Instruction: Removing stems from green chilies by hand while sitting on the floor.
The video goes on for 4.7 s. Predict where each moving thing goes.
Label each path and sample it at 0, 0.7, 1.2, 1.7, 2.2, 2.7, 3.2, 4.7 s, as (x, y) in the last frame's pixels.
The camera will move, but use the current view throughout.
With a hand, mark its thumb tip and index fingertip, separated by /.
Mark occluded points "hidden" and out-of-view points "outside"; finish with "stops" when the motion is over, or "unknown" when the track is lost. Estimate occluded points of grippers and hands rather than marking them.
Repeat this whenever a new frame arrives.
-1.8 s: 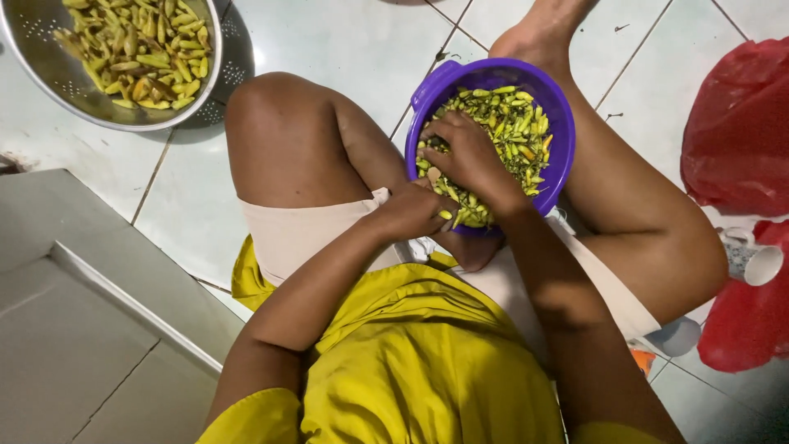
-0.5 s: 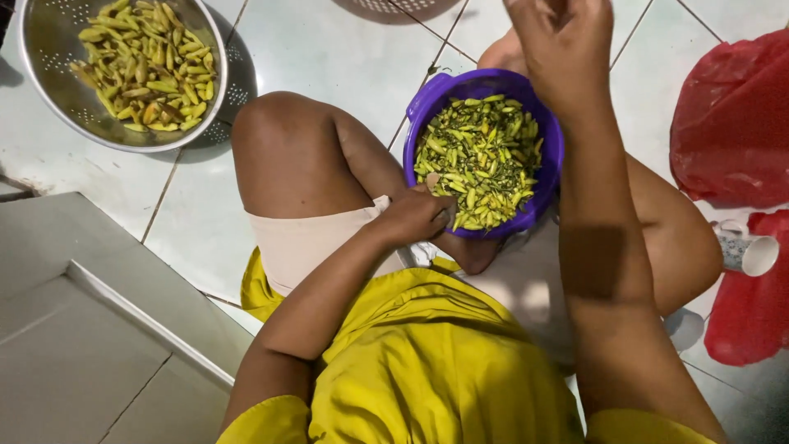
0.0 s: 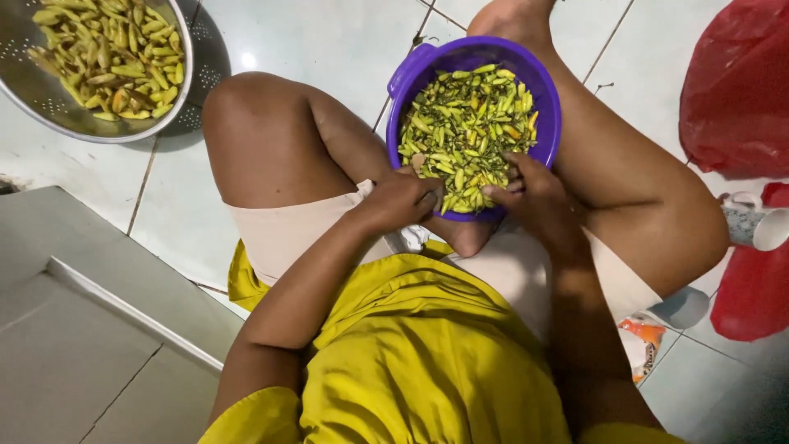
small bunch of green chilies: hidden hidden hidden (452, 181) (433, 196) (429, 201) stops
left hand: (433, 202)/(439, 195) (431, 198)/(436, 191) (429, 197)/(438, 188) (433, 200)/(440, 188) (431, 207)/(438, 201) (431, 211)/(436, 207) (427, 207)/(440, 197) (427, 216)/(425, 222)
right hand: (490, 196)/(504, 160) (497, 157)/(503, 116) (464, 177)/(457, 164) (469, 185)/(464, 176) (449, 202)/(448, 196) (462, 153)/(456, 147) (463, 179)/(466, 161) (442, 155)/(442, 145)

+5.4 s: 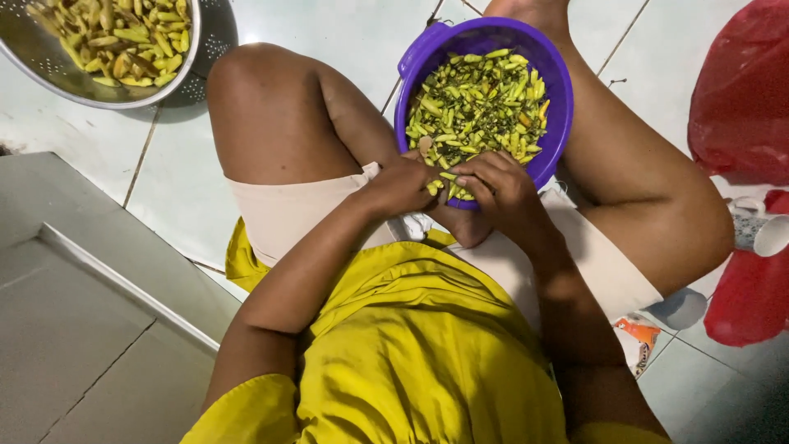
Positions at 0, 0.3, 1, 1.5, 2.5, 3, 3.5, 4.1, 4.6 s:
right hand: (457, 182)/(452, 172) (451, 182)/(448, 173) (461, 190)/(467, 179) (463, 187)/(469, 185) (480, 127)/(487, 120) (484, 159)/(485, 136) (472, 178)/(474, 168) (457, 185)/(458, 197) (445, 188)/(457, 196)

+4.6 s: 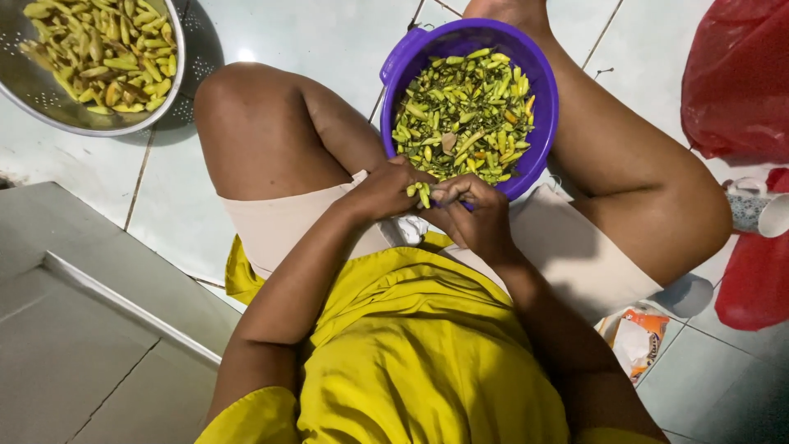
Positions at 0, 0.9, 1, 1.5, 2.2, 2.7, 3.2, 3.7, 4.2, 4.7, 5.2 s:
purple plastic bowl: (470, 113) (470, 113) (470, 113) (470, 113) (470, 113) (458, 122) (452, 122) (467, 120) stops
small bunch of green chilies: (420, 192) (425, 196) (427, 198) (430, 192) (427, 190) (441, 149) outside hidden hidden hidden hidden
left hand: (423, 201)/(435, 196) (426, 206)/(441, 195) (426, 205)/(441, 196) (425, 200)/(439, 191) (425, 204)/(419, 202) (430, 201)/(424, 191) (424, 196)/(433, 183) (424, 196)/(436, 173) (431, 196)/(419, 196) (427, 199)/(420, 208) (425, 196)/(421, 206)
right hand: (436, 195)/(448, 202) (438, 162)/(444, 147) (454, 163)/(460, 146) (455, 195)/(456, 186) (414, 203)/(421, 172) (432, 158)/(435, 143) outside (434, 193)/(432, 179) (432, 190)/(435, 177) (440, 192)/(438, 182) (428, 149)/(424, 137)

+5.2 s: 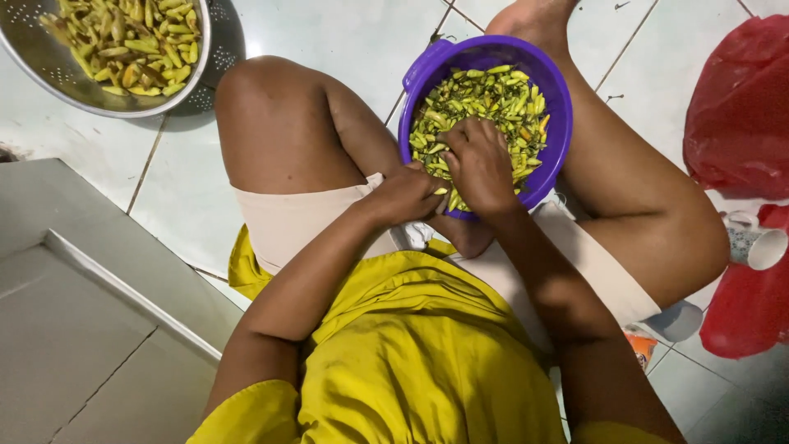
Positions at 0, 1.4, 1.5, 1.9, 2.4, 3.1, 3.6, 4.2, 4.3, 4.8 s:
left hand: (440, 200)/(434, 209) (442, 200)/(443, 199) (442, 200)/(446, 198) (440, 200)/(446, 195) (441, 200)/(436, 207) stops
right hand: (446, 154)/(443, 142) (471, 186)/(472, 181) (472, 185)/(472, 180) (467, 189)/(467, 185) (457, 201)/(461, 195) (459, 173)/(461, 166) (476, 182)/(477, 173) (451, 198)/(455, 192) (449, 201)/(456, 194) (451, 202)/(453, 198)

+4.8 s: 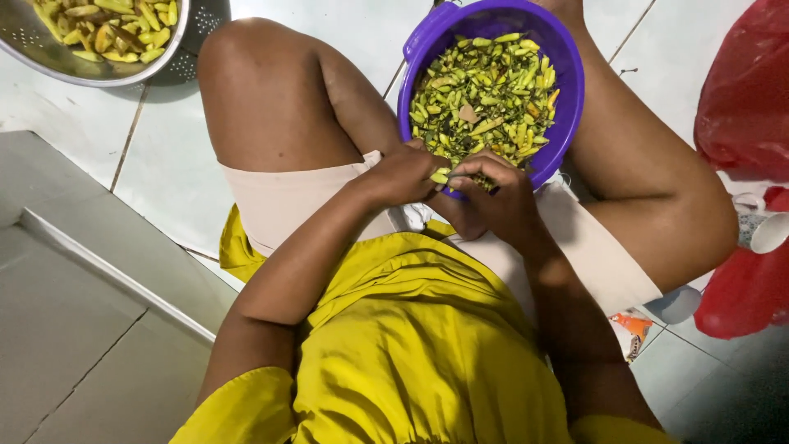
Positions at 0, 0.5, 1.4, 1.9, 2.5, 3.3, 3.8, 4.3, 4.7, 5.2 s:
purple plastic bowl: (492, 97) (489, 99) (489, 100) (485, 111) (485, 111) (492, 107) (489, 110) (478, 106) stops
left hand: (437, 189)/(434, 188) (434, 189)/(437, 188) (435, 187)/(442, 183) (431, 181)/(438, 178) (432, 181)/(440, 175) (441, 187)/(443, 185) (441, 185)/(431, 180) (433, 170)/(429, 183) stops
right hand: (451, 182)/(453, 178) (485, 126)/(485, 114) (487, 150)/(494, 140) (468, 175)/(471, 167) (460, 168)/(463, 168) (496, 149)/(510, 122) (440, 181)/(444, 164) unknown

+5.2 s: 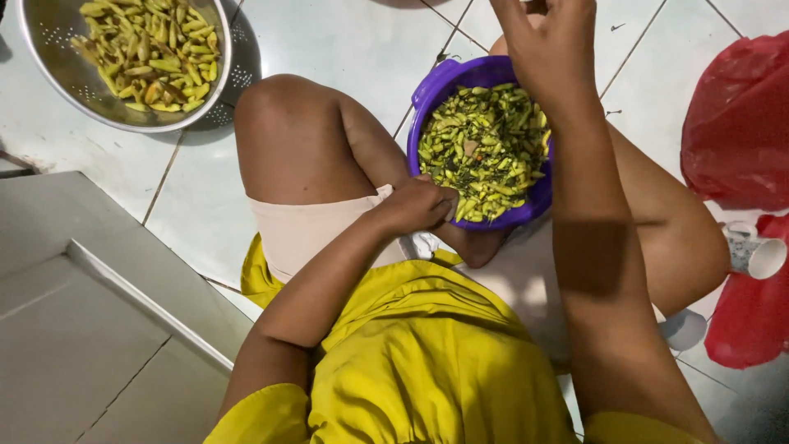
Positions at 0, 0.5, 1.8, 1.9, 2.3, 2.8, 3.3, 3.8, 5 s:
right hand: outside (513, 152)/(511, 143) (490, 168)/(492, 146) (507, 145)/(510, 118) (485, 136)/(491, 128) (465, 206)/(460, 203) (448, 211)/(454, 206) (471, 198)/(470, 191) (510, 176)/(510, 163)

